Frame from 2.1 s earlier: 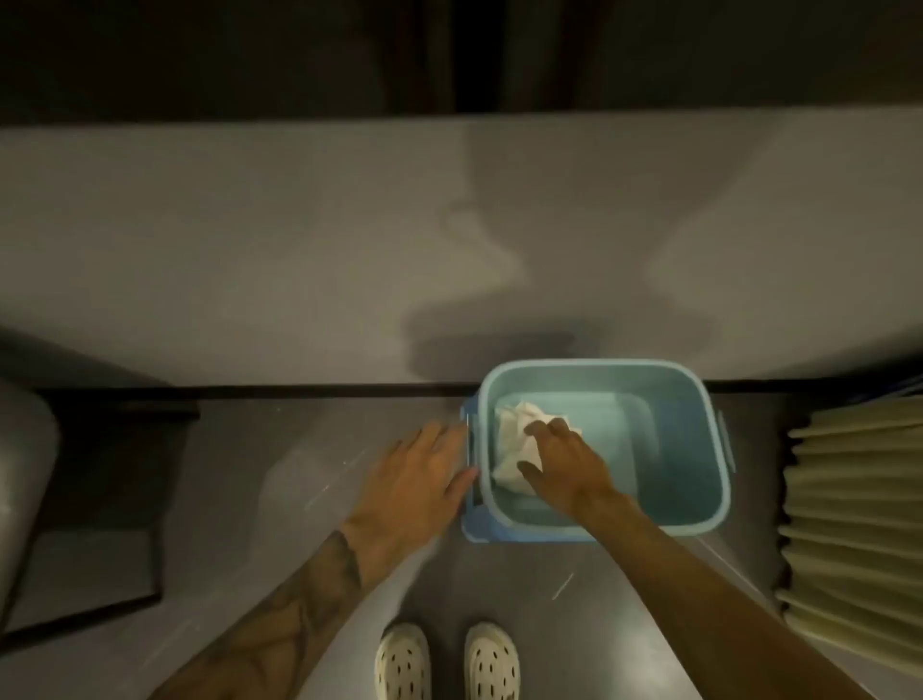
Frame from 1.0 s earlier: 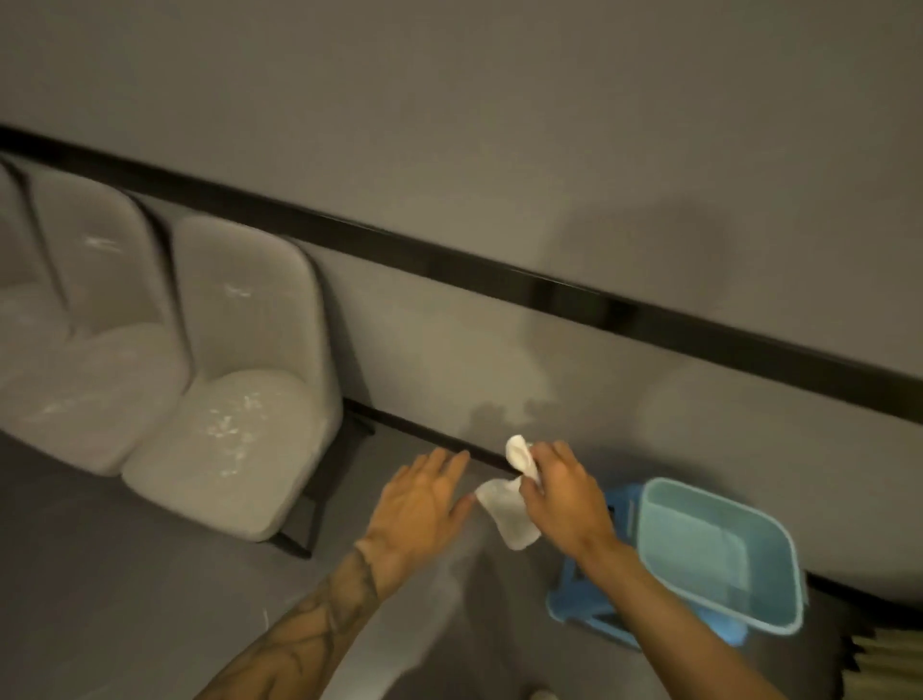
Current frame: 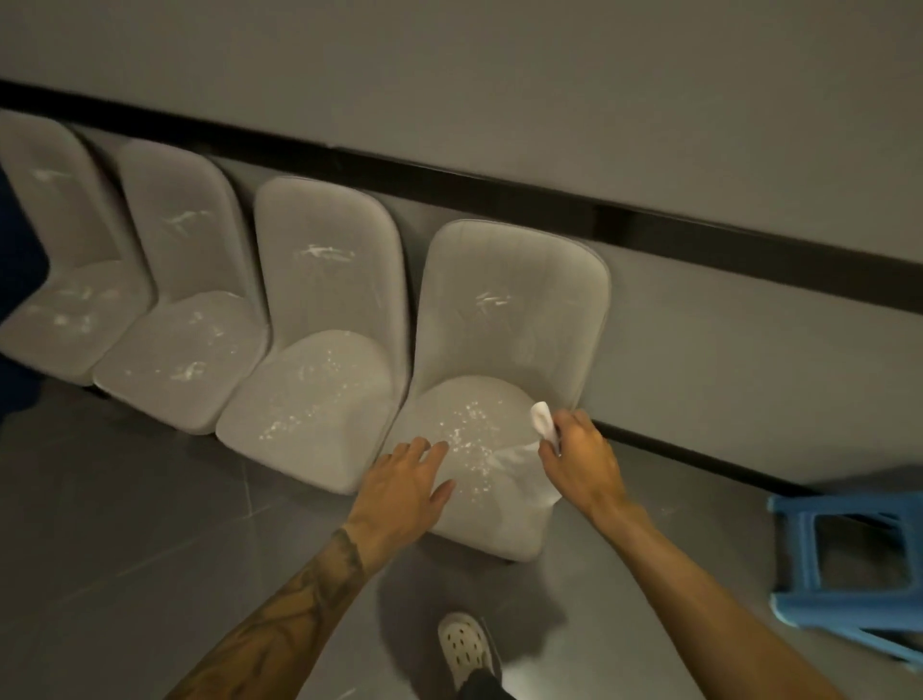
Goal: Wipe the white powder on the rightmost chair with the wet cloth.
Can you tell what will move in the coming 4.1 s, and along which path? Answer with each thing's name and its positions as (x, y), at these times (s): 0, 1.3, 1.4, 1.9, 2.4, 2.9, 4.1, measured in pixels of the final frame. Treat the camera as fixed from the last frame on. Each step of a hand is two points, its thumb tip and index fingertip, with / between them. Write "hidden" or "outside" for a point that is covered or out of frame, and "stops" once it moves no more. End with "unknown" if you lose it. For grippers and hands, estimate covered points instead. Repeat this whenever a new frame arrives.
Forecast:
white wet cloth: (535, 452) (499, 453) (499, 446) (490, 460) (488, 454) (510, 466) (515, 446)
left hand: (452, 477)/(443, 437) (422, 450)/(422, 440) (423, 450)/(421, 440) (422, 449)/(420, 438) (415, 448)/(417, 436) stops
right hand: (549, 442)/(550, 432) (502, 457)/(507, 449) (502, 449)/(512, 440) (500, 470)/(503, 458) (481, 463)/(486, 449) (501, 459)/(510, 441) (503, 431)/(512, 416)

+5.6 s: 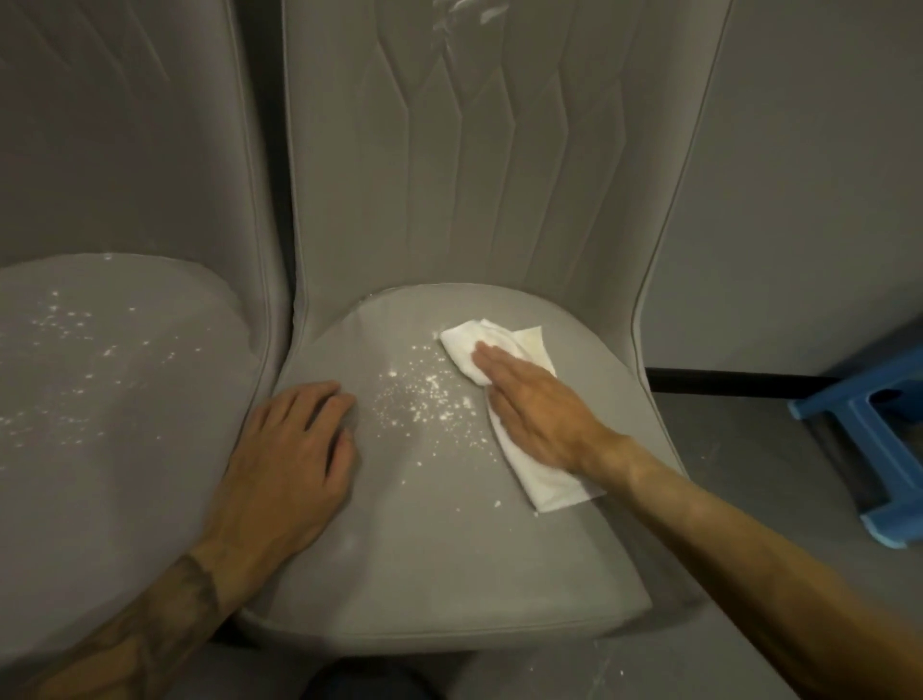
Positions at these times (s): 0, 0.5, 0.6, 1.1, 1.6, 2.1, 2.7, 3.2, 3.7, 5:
white wet cloth: (516, 404) (591, 425) (586, 432) (535, 495) (507, 502) (556, 436) (487, 364) (437, 376) (459, 357) (376, 387)
left hand: (342, 435)/(345, 407) (340, 437)/(343, 410) (340, 435)/(343, 409) (339, 437)/(343, 408) (332, 437)/(335, 406) (321, 435)/(319, 413) (318, 437)/(317, 418) (320, 438)/(317, 416) (316, 437)/(317, 415) (265, 494)/(271, 479)
right hand: (497, 392)/(486, 353) (571, 406)/(562, 368) (560, 410)/(561, 371) (505, 485)/(508, 431) (485, 492)/(489, 435) (544, 412)/(549, 375) (463, 345)/(462, 319) (421, 360)/(406, 328) (442, 334)/(432, 305) (342, 359)/(346, 350)

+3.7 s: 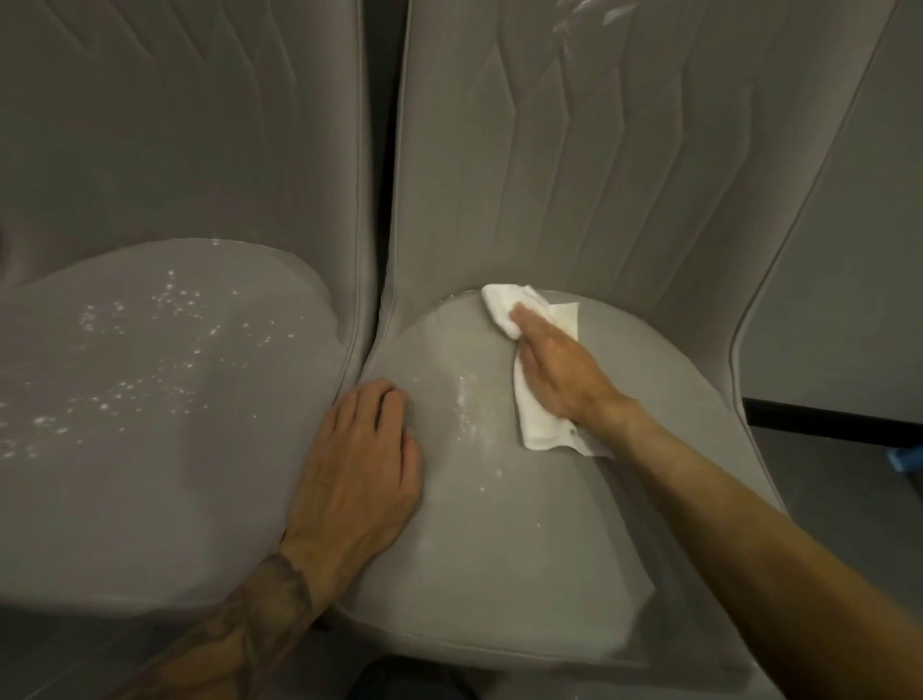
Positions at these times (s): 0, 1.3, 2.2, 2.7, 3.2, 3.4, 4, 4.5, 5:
white wet cloth: (539, 367) (456, 389) (453, 414) (464, 408) (459, 411) (414, 457) (487, 478) (503, 508) (357, 552)
left hand: (400, 434)/(400, 411) (351, 484)/(355, 469) (347, 486)/(353, 468) (349, 489)/(354, 471) (346, 489)/(353, 469) (345, 490)/(353, 471) (342, 497)/(349, 476) (345, 494)/(351, 472) (350, 501)/(350, 479)
right hand: (525, 342)/(516, 311) (427, 358)/(429, 349) (440, 378)/(436, 361) (451, 368)/(464, 360) (448, 365)/(464, 360) (399, 410)/(415, 404) (492, 430)/(500, 423) (524, 468)/(529, 468) (357, 519)/(358, 500)

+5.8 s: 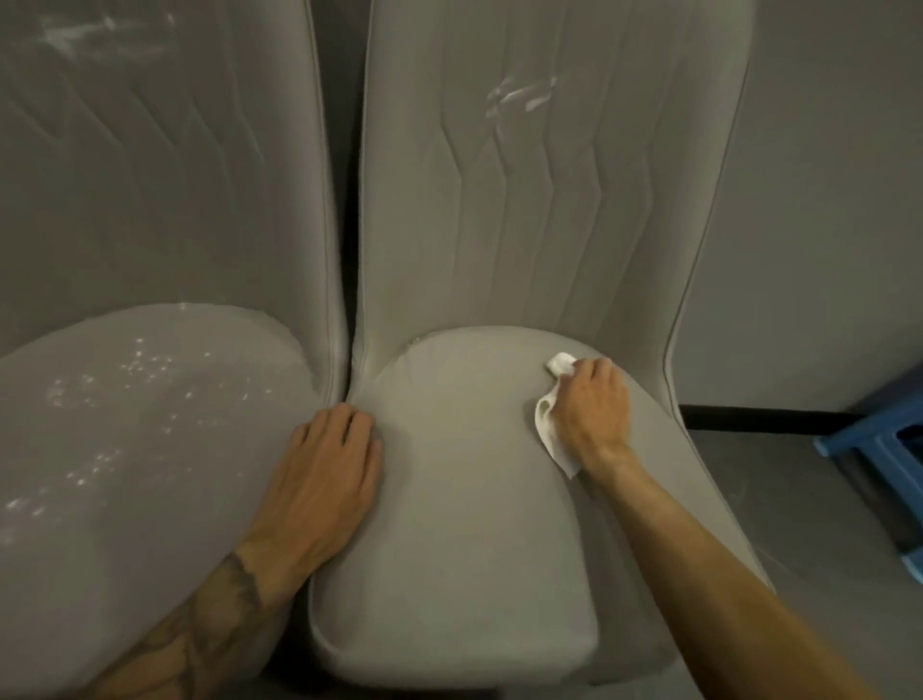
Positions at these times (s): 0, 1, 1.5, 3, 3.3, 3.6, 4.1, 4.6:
white wet cloth: (554, 410) (404, 388) (407, 401) (644, 56) (599, 91) (599, 78) (606, 84) (626, 60)
left hand: (365, 444)/(363, 448) (373, 449)/(374, 436) (371, 447)/(374, 436) (413, 115)/(403, 70) (416, 104)/(402, 64) stops
right hand: (557, 391)/(575, 378) (406, 366)/(400, 358) (412, 371)/(403, 360) (691, 3)/outside (608, 80)/(618, 54) (611, 62)/(632, 44) (617, 53)/(644, 24) (628, 47)/(661, 12)

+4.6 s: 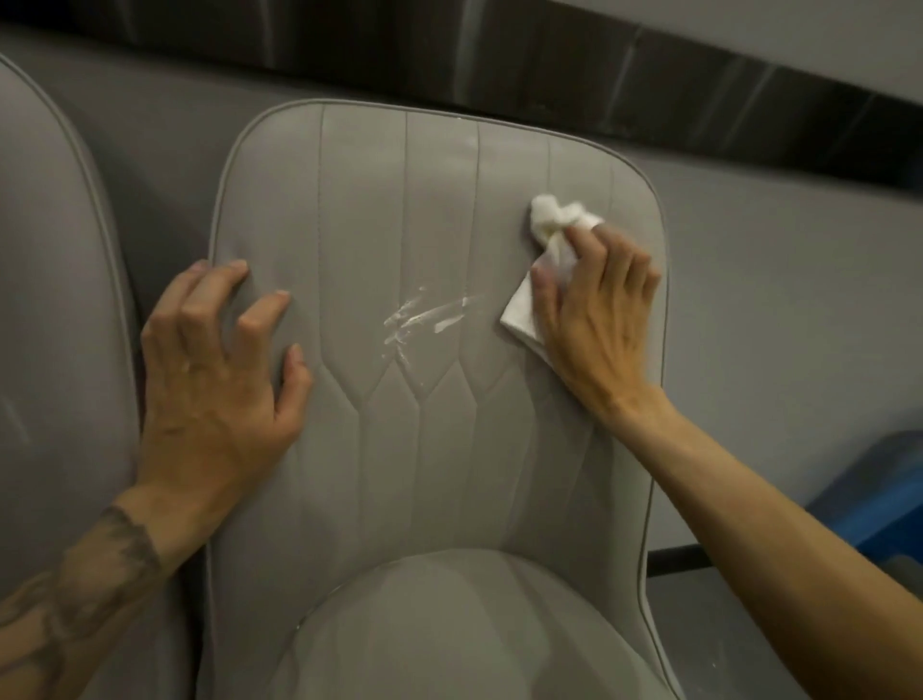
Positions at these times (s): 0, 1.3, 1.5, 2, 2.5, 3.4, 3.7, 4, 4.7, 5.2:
white wet cloth: (545, 274) (529, 287) (526, 279) (511, 313) (491, 358) (480, 366) (465, 369) (507, 263) (482, 251) (466, 254)
right hand: (546, 263)/(575, 230) (532, 289)/(551, 262) (525, 241)/(563, 218) (520, 275)/(540, 278) (506, 329)/(515, 320) (501, 340)/(503, 328) (489, 346)/(494, 331) (535, 238)/(550, 231) (508, 219)/(524, 210) (496, 228)/(520, 218)

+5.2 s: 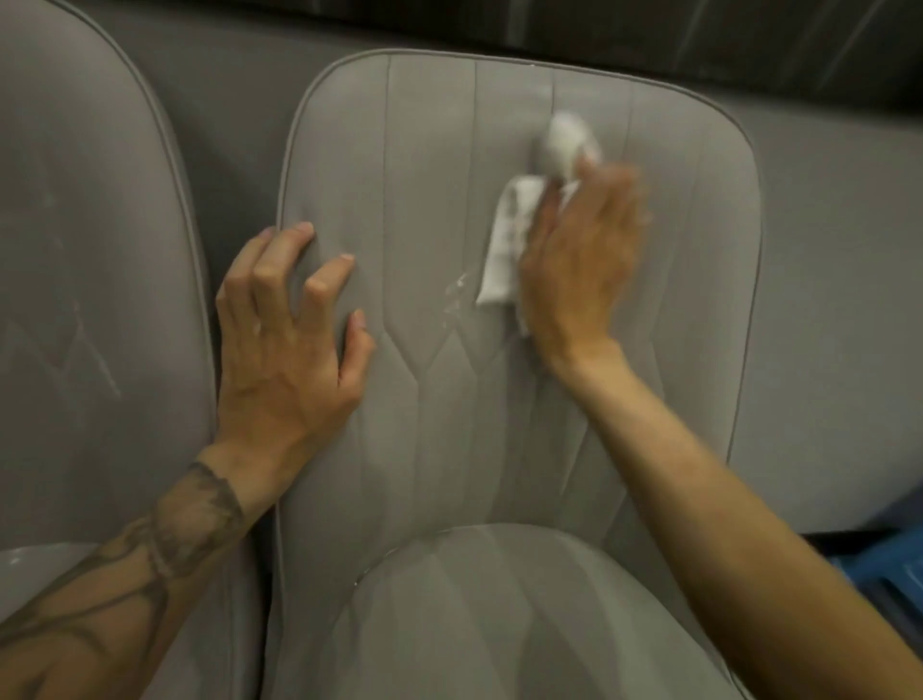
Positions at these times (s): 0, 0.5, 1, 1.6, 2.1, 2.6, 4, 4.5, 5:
white wet cloth: (531, 217) (416, 319) (417, 316) (390, 210) (405, 368) (417, 404) (556, 395) (459, 355) (354, 354)
left hand: (346, 308)/(328, 255) (344, 306)/(328, 252) (338, 306)/(311, 221) (336, 305)/(314, 232) (334, 315)/(312, 233) (336, 376)/(311, 304) (331, 375)/(307, 305) stops
right hand: (567, 186)/(593, 176) (437, 293)/(446, 266) (431, 283)/(435, 265) (414, 172)/(430, 158) (418, 352)/(432, 330) (426, 389)/(432, 366) (576, 379)/(591, 368) (480, 344)/(499, 333) (371, 337)/(385, 321)

